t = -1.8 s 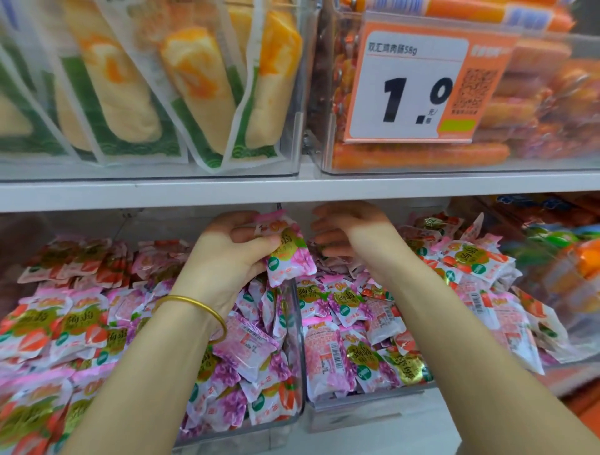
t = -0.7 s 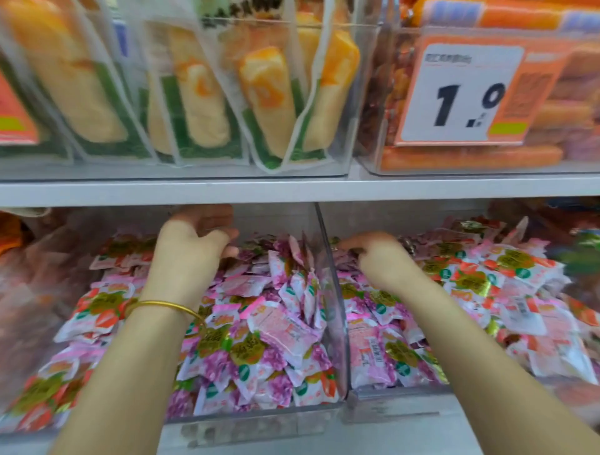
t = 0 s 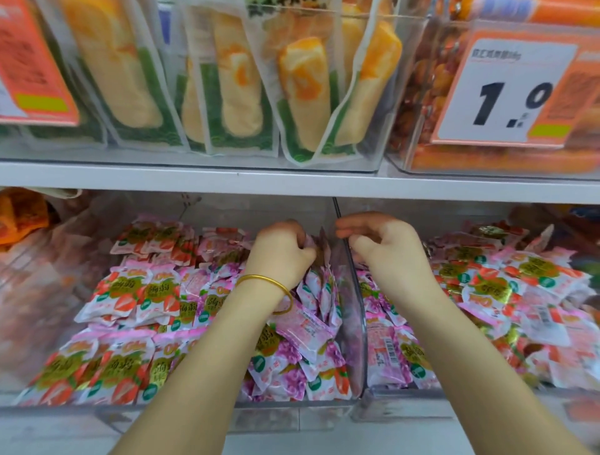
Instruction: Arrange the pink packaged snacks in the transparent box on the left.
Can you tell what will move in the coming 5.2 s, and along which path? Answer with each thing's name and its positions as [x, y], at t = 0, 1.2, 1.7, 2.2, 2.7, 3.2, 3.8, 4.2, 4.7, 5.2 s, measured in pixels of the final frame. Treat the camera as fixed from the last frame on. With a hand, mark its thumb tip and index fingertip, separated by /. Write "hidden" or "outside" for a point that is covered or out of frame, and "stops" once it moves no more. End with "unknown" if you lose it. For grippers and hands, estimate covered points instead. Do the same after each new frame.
pink grape jelly packet: [310, 247] [424, 235] [404, 245] hidden hidden hidden hidden hidden hidden hidden
pink grape jelly packet: hidden hidden hidden hidden hidden hidden [331, 270] [452, 245] [407, 242] hidden
left hand: [311, 238]/[303, 242] [345, 240]/[344, 222] [347, 240]/[347, 220] [341, 237]/[346, 221] [307, 259]/[307, 248] [326, 275]/[322, 251] [314, 249]/[313, 215] [366, 247]/[356, 218] [368, 249]/[368, 221] [363, 249]/[367, 223]
right hand: [356, 236]/[334, 223] [427, 237]/[435, 223] [420, 239]/[419, 230] [390, 247]/[368, 234] [385, 240]/[357, 221] [376, 241]/[359, 233] [355, 245]/[346, 221] [449, 235]/[460, 235] [408, 245]/[406, 238] [383, 230]/[379, 237]

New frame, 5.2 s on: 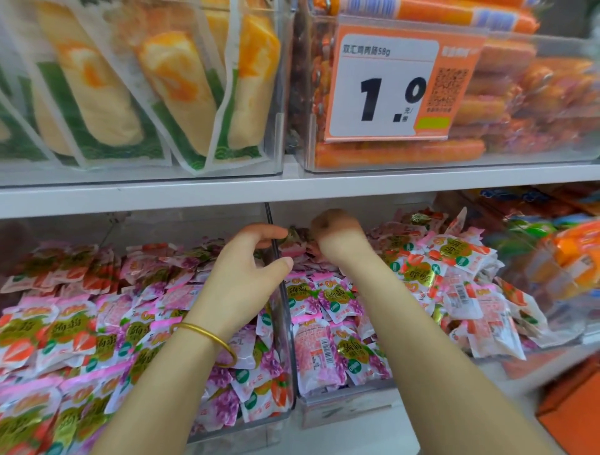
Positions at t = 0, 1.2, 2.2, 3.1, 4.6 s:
pink and orange fruit jelly packet: hidden [353, 234] [299, 238] [299, 239] [92, 312]
pink and orange fruit jelly packet: hidden hidden hidden [371, 242] [133, 337]
left hand: [291, 252]/[292, 226] [314, 249]/[295, 212] [291, 234]/[290, 218] [290, 233]/[290, 217] [99, 310]/[100, 273]
right hand: [318, 228]/[315, 236] [377, 225]/[371, 234] [340, 256]/[335, 228] [380, 232]/[377, 220] [83, 320]/[84, 324]

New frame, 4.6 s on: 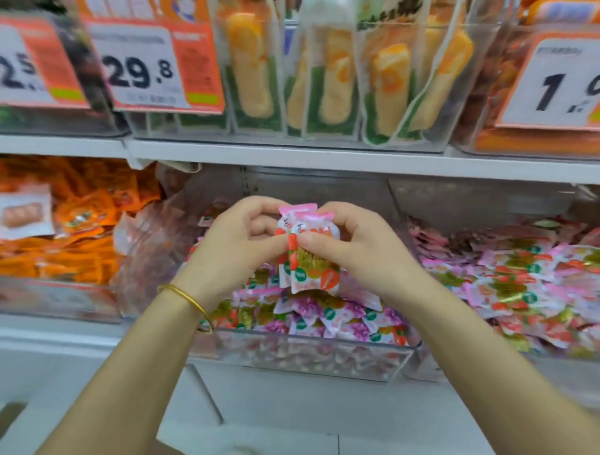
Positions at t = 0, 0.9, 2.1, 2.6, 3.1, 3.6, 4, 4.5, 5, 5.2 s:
pink and orange fruit jelly packet: [316, 257] [252, 301] hidden hidden hidden hidden hidden hidden hidden hidden
pink grape jelly packet: hidden hidden [274, 310] [252, 250] [247, 247] [206, 231] [203, 226] [291, 224] [451, 220] [497, 222]
pink grape jelly packet: hidden hidden hidden [291, 301] [270, 265] [226, 238] [225, 233] [313, 233] [471, 228] hidden
pink grape jelly packet: hidden hidden hidden hidden hidden hidden [256, 260] [343, 252] [493, 243] [521, 235]
left hand: [293, 236]/[294, 212] [195, 240]/[207, 230] [248, 319]/[252, 291] [251, 251]/[225, 257] [247, 239]/[237, 248] [228, 235]/[205, 234] [224, 230]/[207, 228] [324, 238]/[305, 229] [454, 239]/[443, 218] [427, 227]/[423, 207]
right hand: [293, 237]/[299, 237] [230, 278]/[255, 271] [262, 298]/[279, 281] [270, 236]/[271, 240] [262, 247]/[270, 241] [273, 279]/[258, 259] [269, 265]/[272, 255] [324, 246]/[339, 203] [476, 222]/[473, 224] [509, 214]/[516, 226]

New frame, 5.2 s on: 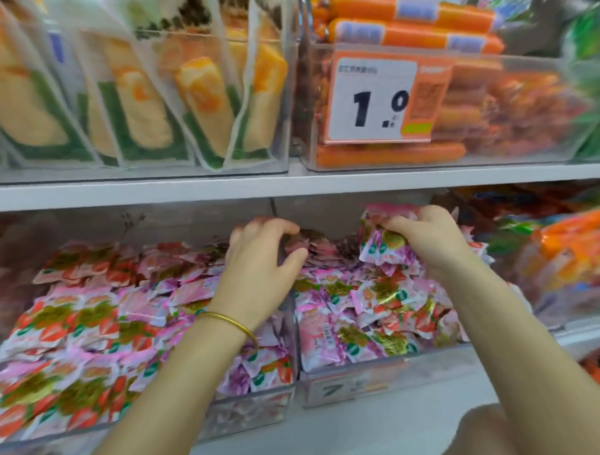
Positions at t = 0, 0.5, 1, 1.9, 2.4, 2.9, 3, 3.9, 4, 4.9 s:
pink grape jelly packet: [388, 237] [363, 240] [369, 230] hidden hidden hidden hidden hidden hidden hidden
pink grape jelly packet: hidden hidden hidden hidden [253, 287] [253, 287] [253, 287] [261, 291] [260, 291] [313, 241]
left hand: [302, 245]/[298, 224] [304, 241]/[309, 230] [303, 242]/[309, 231] [284, 232]/[290, 219] [235, 271]/[227, 261] [243, 288]/[227, 275] [258, 288]/[230, 276] [260, 292]/[244, 274] [253, 290]/[244, 277] [244, 242]/[249, 218]
right hand: [376, 219]/[383, 229] [352, 221]/[357, 219] [354, 216]/[354, 212] [345, 245]/[338, 233] [277, 252]/[257, 242] [280, 247]/[260, 240] [284, 243]/[265, 236] [310, 245]/[289, 240] [306, 247]/[285, 243] [310, 218]/[294, 225]

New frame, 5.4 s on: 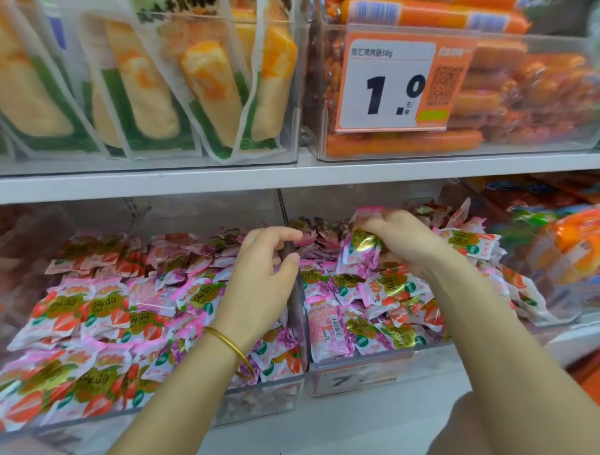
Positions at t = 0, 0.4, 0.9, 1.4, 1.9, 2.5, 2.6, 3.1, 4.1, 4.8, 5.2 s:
pink grape jelly packet: [361, 244] [342, 248] [307, 259] hidden hidden hidden hidden hidden hidden hidden hidden
pink grape jelly packet: [348, 250] [329, 253] hidden hidden hidden hidden hidden hidden hidden hidden hidden
pink grape jelly packet: hidden hidden hidden [241, 325] [288, 282] [337, 239] [348, 242] [339, 266] hidden hidden hidden
pink grape jelly packet: hidden hidden hidden hidden hidden hidden hidden [269, 248] [348, 242] hidden hidden
left hand: [295, 248]/[307, 229] [296, 249]/[308, 236] [286, 247]/[299, 233] [238, 244]/[252, 234] [250, 284]/[244, 297] [288, 277]/[263, 307] [283, 281]/[261, 304] [258, 242]/[256, 260] [265, 226]/[272, 222] [218, 228]/[223, 218] [215, 277]/[205, 267]
right hand: [355, 221]/[354, 228] [327, 228]/[338, 240] [317, 263]/[304, 244] [318, 272]/[300, 263] [303, 249]/[280, 232] [348, 213]/[350, 221] [353, 221]/[356, 222] [345, 249]/[358, 256] [347, 234]/[349, 231] [314, 274]/[302, 258] [313, 234]/[289, 222]

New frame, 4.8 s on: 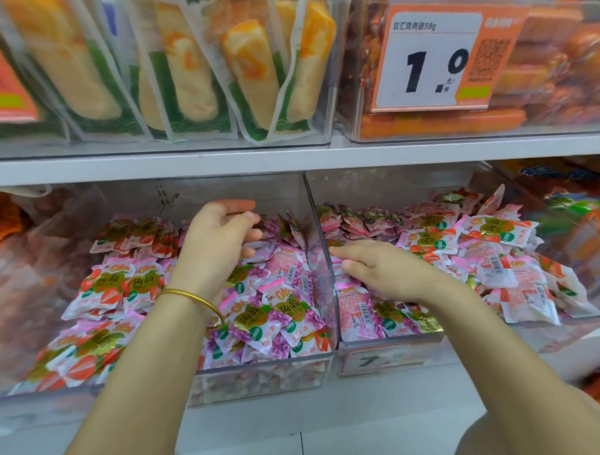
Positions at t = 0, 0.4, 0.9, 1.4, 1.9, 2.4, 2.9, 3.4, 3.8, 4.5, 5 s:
pink grape jelly packet: [240, 276] [240, 276] [239, 278] [236, 274] [237, 256] [372, 237] [383, 301] hidden hidden hidden hidden
pink grape jelly packet: [292, 311] [292, 311] [292, 311] [281, 301] [288, 265] [403, 256] [406, 302] [360, 308] stops
left hand: [248, 211]/[253, 202] [245, 259]/[234, 250] [259, 283]/[237, 251] [233, 256]/[217, 217] [232, 232]/[225, 210] [361, 220]/[380, 201] [343, 240]/[368, 225] [330, 236]/[347, 212] [290, 233]/[303, 214] [293, 259]/[287, 211] [259, 230]/[252, 209]
right hand: [339, 259]/[327, 244] [342, 218]/[317, 206] [275, 312]/[268, 283] [289, 330]/[272, 276] [278, 265]/[278, 233] [384, 239]/[401, 224] [399, 273]/[413, 277] [340, 289]/[353, 260] [347, 281]/[351, 270] [309, 221]/[299, 217] [311, 222]/[300, 218]

